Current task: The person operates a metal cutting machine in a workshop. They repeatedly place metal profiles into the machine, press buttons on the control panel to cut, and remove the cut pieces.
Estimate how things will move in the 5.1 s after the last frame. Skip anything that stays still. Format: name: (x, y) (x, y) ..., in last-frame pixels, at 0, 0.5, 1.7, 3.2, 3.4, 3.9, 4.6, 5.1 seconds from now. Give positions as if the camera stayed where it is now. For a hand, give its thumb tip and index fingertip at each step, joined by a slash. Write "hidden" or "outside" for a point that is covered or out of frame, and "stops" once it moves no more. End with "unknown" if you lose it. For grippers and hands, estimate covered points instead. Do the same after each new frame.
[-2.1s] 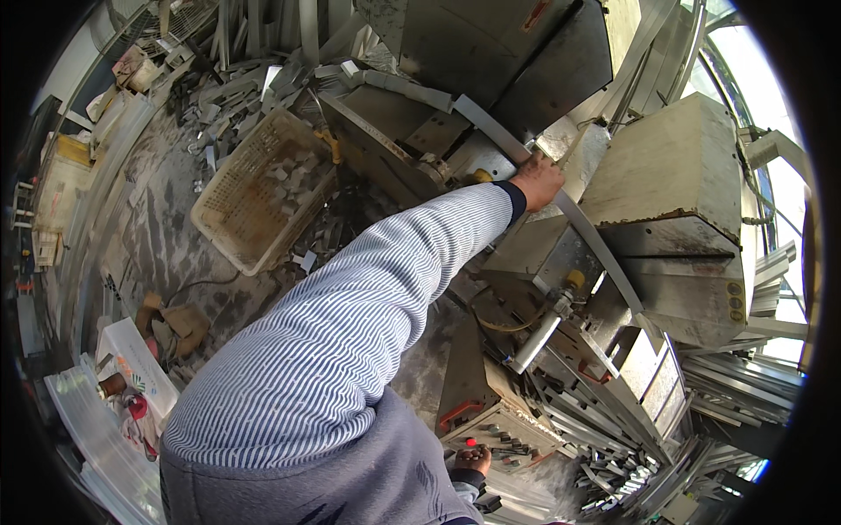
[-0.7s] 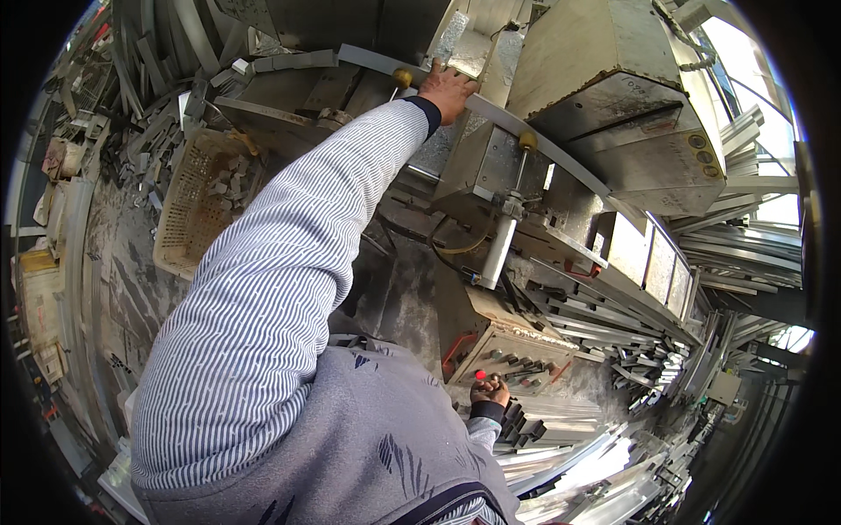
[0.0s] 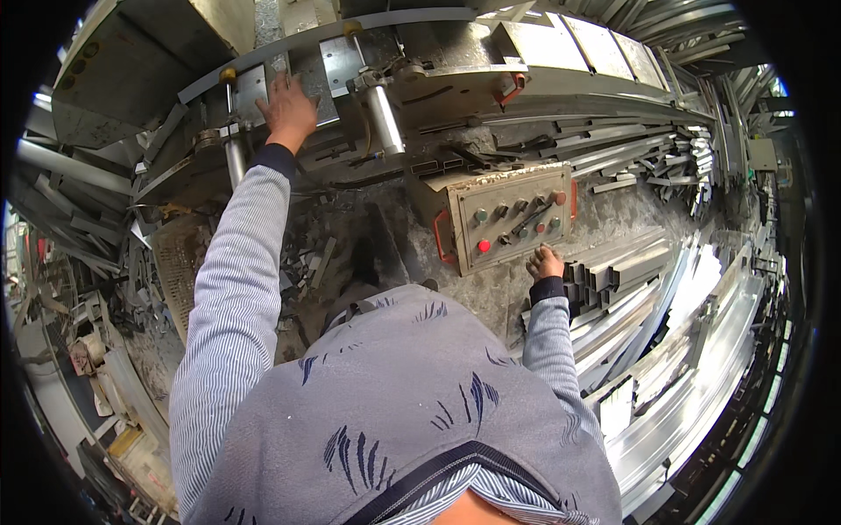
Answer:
left hand: (313, 100)/(297, 78) (340, 311)/(335, 302) (323, 314)/(317, 310) (337, 308)/(330, 303) (335, 310)/(328, 306) (337, 311)/(330, 306) stops
right hand: (541, 247)/(543, 244) (534, 240)/(552, 220) (534, 232)/(553, 214) stops

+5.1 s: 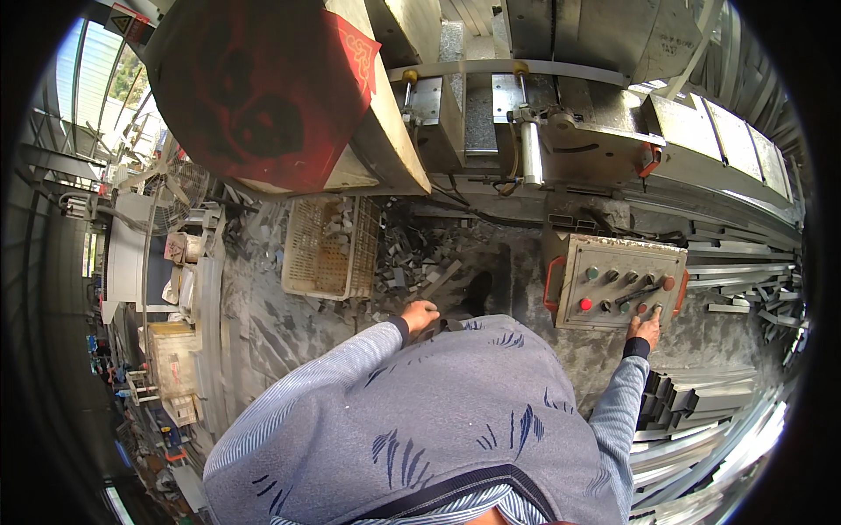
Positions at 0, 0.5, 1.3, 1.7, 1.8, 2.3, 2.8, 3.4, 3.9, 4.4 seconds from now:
long aluminium profile: (494, 66) (494, 66) (494, 66) (494, 66) (494, 66) (496, 68) (492, 70) (486, 71) (484, 72) (477, 72)
left hand: (438, 315)/(434, 309) (441, 315)/(439, 310) (463, 296)/(461, 288) (491, 139)/(488, 125) (485, 108)/(481, 90) (481, 73)/(482, 65) (480, 70)/(481, 70) (475, 72)/(478, 72) (472, 74)/(473, 70) (465, 77)/(466, 70)
right hand: (638, 319)/(661, 305) (608, 312)/(607, 319) (610, 301)/(607, 311) (613, 304)/(610, 310) (614, 306)/(612, 312) (621, 315)/(617, 319) stops

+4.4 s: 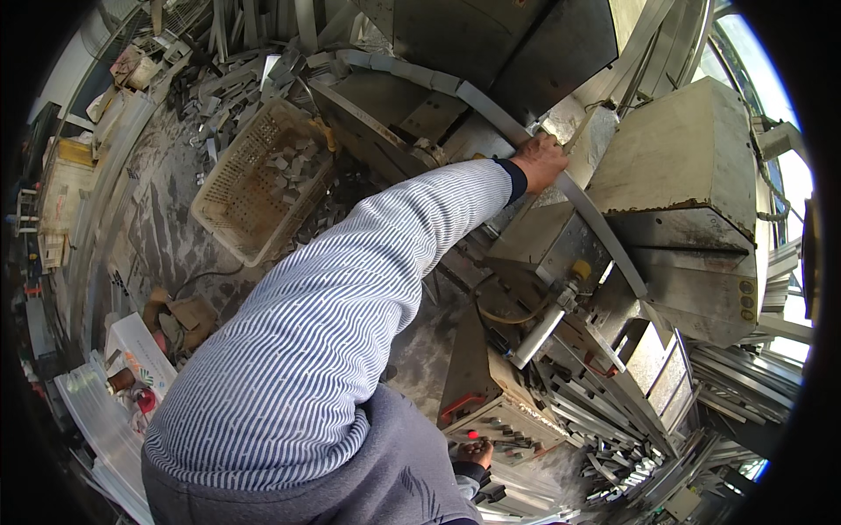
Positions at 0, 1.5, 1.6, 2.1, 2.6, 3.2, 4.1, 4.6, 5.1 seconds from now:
long aluminium profile: (562, 181) (561, 178) (560, 178) (565, 182) (590, 225) stops
left hand: (547, 171)/(554, 166) (544, 172)/(556, 154) (542, 170)/(556, 148) (540, 166)/(558, 142) (458, 329)/(468, 315) (306, 334)/(302, 327) (323, 341)/(318, 331) (336, 343)/(333, 332) (326, 341)/(323, 330)
right hand: (489, 440)/(486, 440) (492, 442)/(487, 440) (490, 440)/(486, 439) (489, 445)/(483, 442) (493, 446)/(495, 443) (497, 443)/(520, 445) stops

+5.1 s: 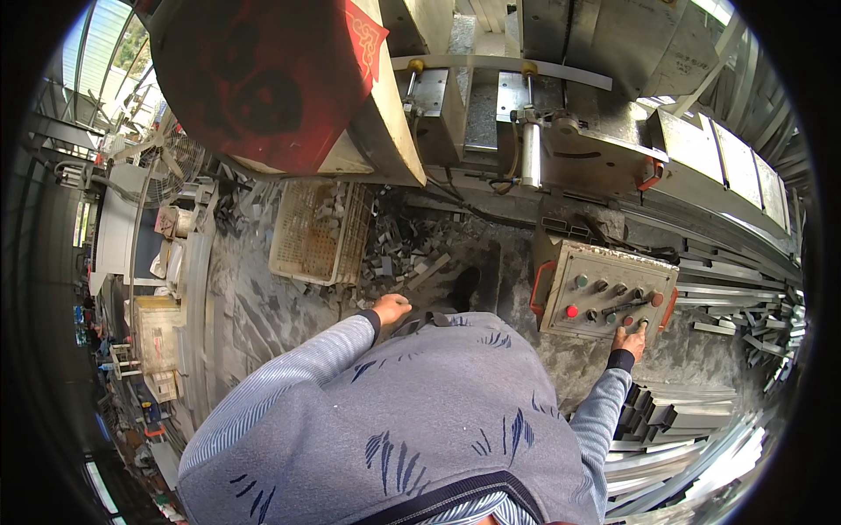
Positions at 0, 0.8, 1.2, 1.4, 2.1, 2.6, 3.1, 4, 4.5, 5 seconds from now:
left hand: (409, 307)/(405, 302) (418, 304)/(414, 300) (421, 305)/(417, 301) (420, 306)/(416, 302) (419, 305)/(415, 302) (420, 306)/(416, 302) (423, 313)/(419, 308) (423, 316)/(420, 313) (368, 299)/(362, 296) (315, 152)/(300, 142)
right hand: (622, 330)/(645, 322) (622, 330)/(645, 322) (622, 329)/(646, 322) (621, 329)/(646, 322) (621, 328)/(645, 322) (622, 330)/(648, 321) (599, 311)/(597, 318) (600, 305)/(596, 315) (525, 257)/(530, 257) (447, 146)/(444, 135)

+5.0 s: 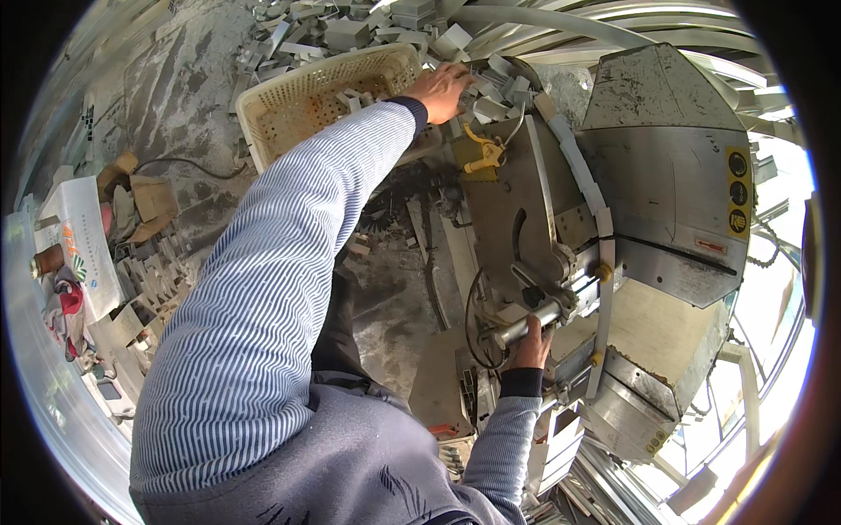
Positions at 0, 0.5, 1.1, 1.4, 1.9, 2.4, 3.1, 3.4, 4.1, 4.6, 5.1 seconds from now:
pile of small aluminium offcuts: (497, 89) (512, 95) (497, 98) (473, 97) (493, 108) (442, 121) (376, 131) stops
bunch of short cut aluminium pieces: (578, 164) (578, 164) (578, 164) (578, 164) (578, 164) (578, 164) (578, 164) (580, 172) (527, 120) (486, 94) (437, 117)
left hand: (462, 109)/(473, 77) (519, 114)/(538, 93) (482, 104)/(501, 95) (443, 106)/(465, 103) (490, 109)/(511, 98) (431, 111)/(437, 106) (495, 81)/(498, 70) (595, 218)/(612, 221) (549, 152)/(562, 153) (502, 89)/(520, 87) (468, 112)/(493, 100)
right hand: (525, 326)/(534, 313) (527, 324)/(545, 329) (526, 323)/(543, 328) (526, 322)/(544, 326) (518, 328)/(539, 328) stops

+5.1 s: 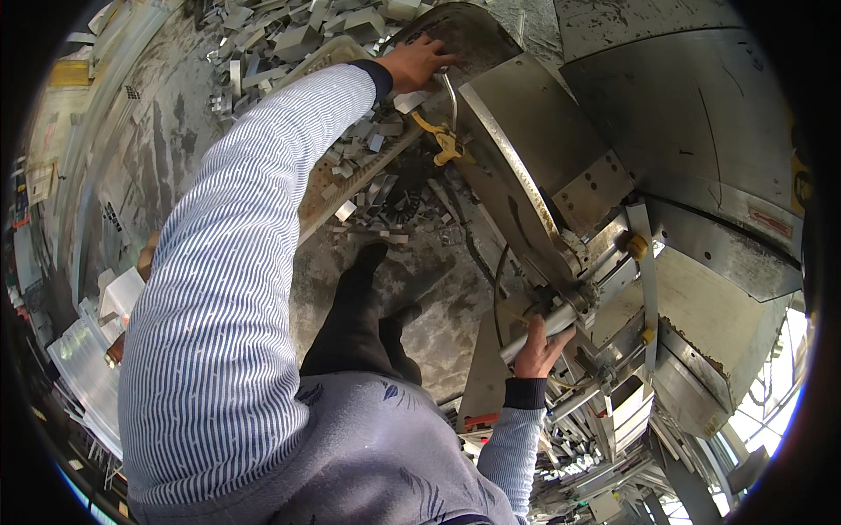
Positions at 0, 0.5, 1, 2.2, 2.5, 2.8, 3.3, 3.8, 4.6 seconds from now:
long aluminium profile: (650, 293) (650, 293) (650, 293) (650, 293) (646, 285) (646, 281) (651, 312) (646, 285) (646, 269)
bunch of short cut aluminium pieces: (410, 96) (349, 126) (349, 126) hidden hidden hidden hidden hidden hidden
left hand: (431, 84)/(454, 59) (317, 169)/(318, 148) (332, 277)/(328, 267) (630, 306)/(651, 303) (640, 274)/(648, 267) (643, 274)/(645, 266) (656, 228)/(656, 209) (621, 183)/(613, 161) (615, 162)/(606, 138)
right hand: (539, 321)/(566, 314) (543, 313)/(569, 308) (539, 290)/(559, 293) (486, 429)/(483, 429) (487, 433)/(484, 432) (490, 441)/(487, 440) (621, 404)/(627, 401) (644, 307)/(664, 293) (638, 282)/(655, 268)

